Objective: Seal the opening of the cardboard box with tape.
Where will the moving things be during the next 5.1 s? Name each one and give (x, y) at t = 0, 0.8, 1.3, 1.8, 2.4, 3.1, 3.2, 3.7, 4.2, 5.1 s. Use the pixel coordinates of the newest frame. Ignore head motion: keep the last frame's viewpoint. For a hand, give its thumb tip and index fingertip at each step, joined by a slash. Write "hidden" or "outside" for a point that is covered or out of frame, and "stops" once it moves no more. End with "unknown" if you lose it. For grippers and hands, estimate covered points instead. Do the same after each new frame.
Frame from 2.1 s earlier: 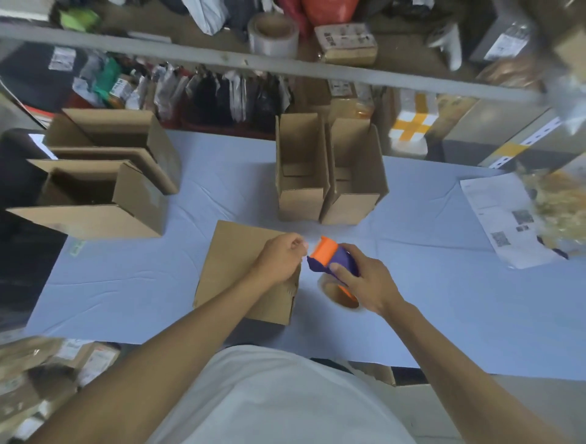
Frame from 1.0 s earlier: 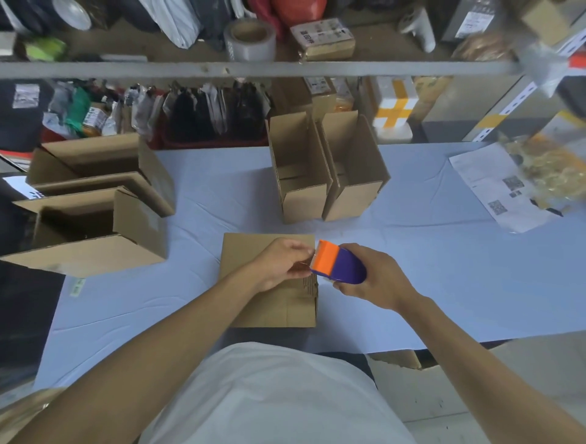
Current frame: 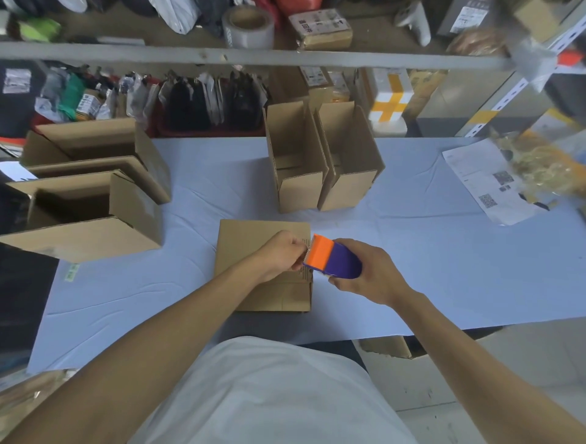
orange and blue tape dispenser: (333, 258) (344, 259) (349, 253) (344, 255) (336, 256) (356, 256) (354, 259) (333, 258) (329, 260) (348, 268)
left hand: (302, 245)/(305, 256) (296, 240)/(292, 246) (291, 246)/(285, 249) (289, 248)/(273, 245) (297, 256)/(315, 254) (295, 249)/(311, 258) (298, 244)/(310, 250) (305, 242)/(309, 252) (297, 249)/(297, 255) (276, 261)/(269, 261)
right hand: (328, 281)/(330, 246) (340, 283)/(341, 249) (358, 273)/(352, 245) (356, 273)/(349, 252) (354, 266)/(345, 248) (357, 278)/(359, 254) (354, 282)/(352, 253) (332, 283)/(330, 249) (330, 286)/(326, 250) (359, 288)/(351, 263)

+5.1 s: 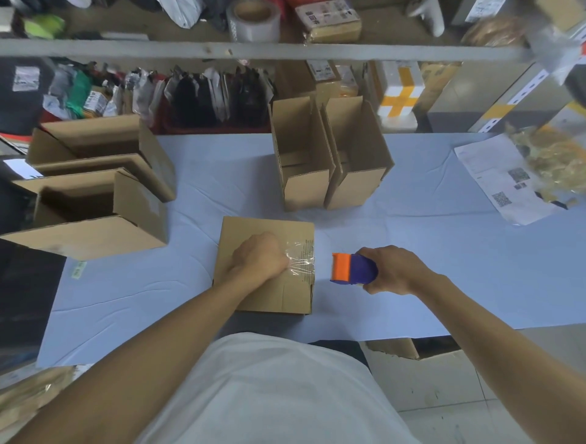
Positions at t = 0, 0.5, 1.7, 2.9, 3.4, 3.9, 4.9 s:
orange and blue tape dispenser: (354, 268) (348, 285) (346, 255) (342, 280) (354, 254) (348, 250) (364, 252)
brown cardboard box: (265, 265) (265, 265) (265, 265) (266, 264) (264, 261) (254, 252) (263, 276)
left hand: (281, 261)/(274, 261) (296, 267)/(315, 264) (311, 246)/(310, 256) (297, 265)/(305, 260) (305, 280)/(311, 282) (296, 270)/(296, 258) (254, 236)/(252, 243)
right hand: (366, 289)/(358, 264) (351, 294)/(350, 278) (342, 282)/(341, 246) (354, 302)/(347, 277) (347, 269)/(362, 250) (328, 250)/(323, 232) (258, 241)/(260, 243)

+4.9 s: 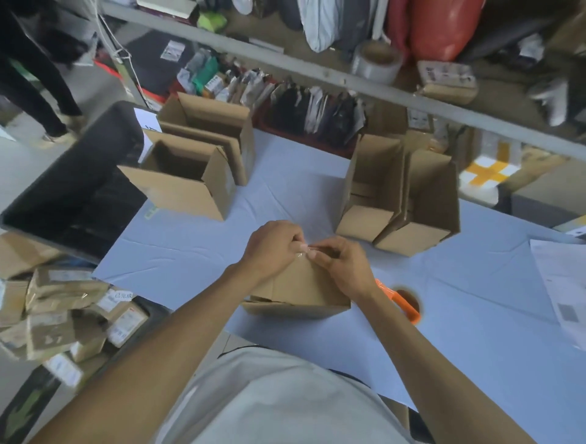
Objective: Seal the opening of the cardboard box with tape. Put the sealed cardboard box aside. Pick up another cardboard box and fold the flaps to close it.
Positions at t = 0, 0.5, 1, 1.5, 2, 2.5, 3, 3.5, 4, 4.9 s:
brown cardboard box: (298, 282) (295, 281) (296, 281) (306, 260) (288, 254) (225, 255) (155, 241) (144, 235) stops
brown cardboard box: (372, 188) (372, 188) (372, 188) (372, 188) (372, 188) (372, 188) (372, 188) (372, 188) (372, 188) (322, 205)
left hand: (305, 245)/(301, 250) (292, 247)/(293, 248) (286, 242)/(284, 244) (263, 210)/(261, 208) (250, 246)/(254, 231) (172, 263)/(183, 255) (92, 251)/(98, 234) (207, 229)/(215, 196) (323, 222)/(337, 196) (308, 186)/(294, 150)
right hand: (307, 250)/(307, 252) (305, 250)/(306, 250) (309, 248)/(306, 248) (307, 270)/(313, 221) (317, 268)/(319, 236) (233, 278)/(239, 259) (161, 254)/(167, 237) (273, 249)/(302, 233) (370, 238)/(397, 217) (361, 217)/(351, 235)

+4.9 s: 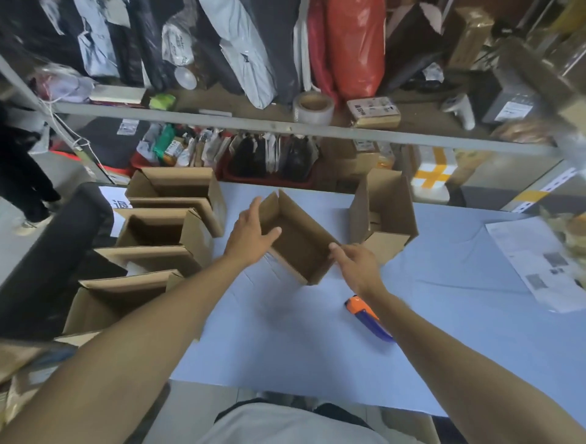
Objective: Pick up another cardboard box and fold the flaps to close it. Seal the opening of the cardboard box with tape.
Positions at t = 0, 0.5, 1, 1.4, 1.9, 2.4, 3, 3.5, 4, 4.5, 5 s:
orange and blue tape dispenser: (368, 318) (368, 318) (368, 318) (368, 318) (368, 318) (368, 318) (368, 318) (377, 311) (418, 295) (418, 306) (406, 298)
brown cardboard box: (298, 238) (291, 300) (286, 305) (287, 319) (295, 334) (297, 327) (300, 322) (309, 297) (337, 296) stops
left hand: (280, 227)/(260, 198) (257, 275)/(241, 280) (258, 295)/(251, 278) (265, 283)/(261, 277) (290, 276)/(302, 278) (299, 278)/(301, 280) (301, 285)/(294, 269) (338, 314)/(343, 276) (374, 299)/(374, 278) (391, 289)/(398, 291) (373, 290)/(377, 290)
right hand: (333, 243)/(329, 261) (321, 291)/(331, 285) (306, 329)/(331, 288) (298, 319)/(327, 305) (313, 289)/(312, 285) (309, 284)/(308, 284) (320, 276)/(317, 278) (376, 332)/(385, 305) (417, 310)/(424, 290) (420, 328)/(420, 296) (412, 322)/(406, 288)

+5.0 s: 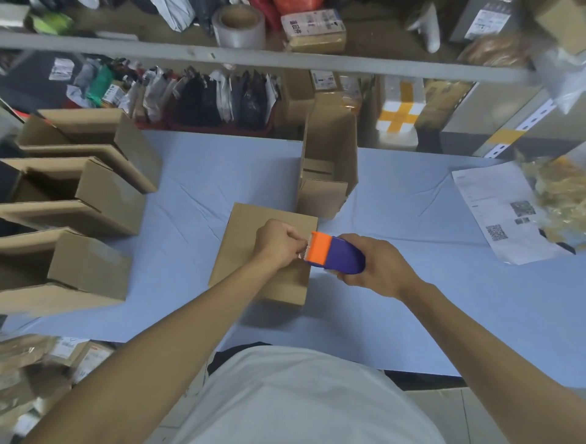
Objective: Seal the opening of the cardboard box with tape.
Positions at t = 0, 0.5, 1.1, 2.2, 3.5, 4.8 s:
orange and blue tape dispenser: (335, 254) (362, 260) (350, 259) (348, 256) (349, 276) (346, 258)
left hand: (299, 245)/(302, 245) (285, 241)/(291, 242) (289, 241)/(281, 237) (313, 243)/(315, 246) (286, 259)/(283, 259) (309, 278)/(309, 255)
right hand: (336, 279)/(335, 242) (369, 282)/(365, 252) (356, 280)/(356, 251) (341, 279)/(350, 246) (352, 299)/(351, 268) (342, 262)/(346, 252)

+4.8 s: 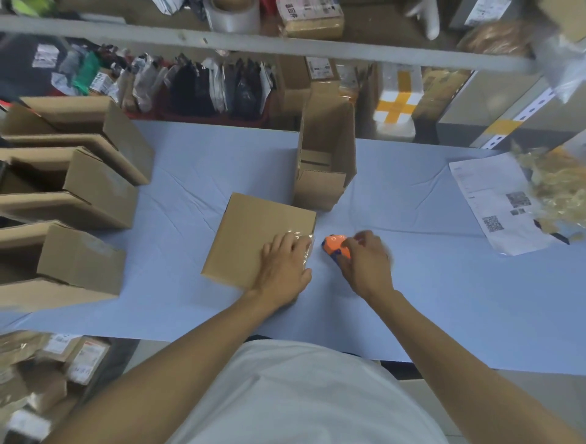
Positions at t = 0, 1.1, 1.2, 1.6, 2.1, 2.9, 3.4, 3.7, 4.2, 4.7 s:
orange and blue tape dispenser: (346, 249) (330, 263) stops
brown cardboard box: (260, 244) (248, 254) (252, 245) (252, 236) (250, 233) (252, 230) (250, 230) (235, 214) (223, 202) (241, 258)
left hand: (308, 270)/(307, 247) (225, 229)/(239, 219) (232, 216)/(243, 210) (252, 205)/(254, 201) (236, 197)/(243, 199) (252, 196)/(251, 197) (266, 257)/(265, 187) (244, 227)/(218, 169) (214, 193)/(216, 159) (190, 245)/(174, 254)
right hand: (341, 254)/(345, 243) (269, 221)/(264, 214) (257, 204)/(255, 218) (258, 214)/(256, 202) (256, 200)/(251, 197) (265, 195)/(260, 192) (267, 196)/(273, 174) (283, 197)/(291, 184) (244, 233)/(268, 206) (261, 249)/(274, 221)

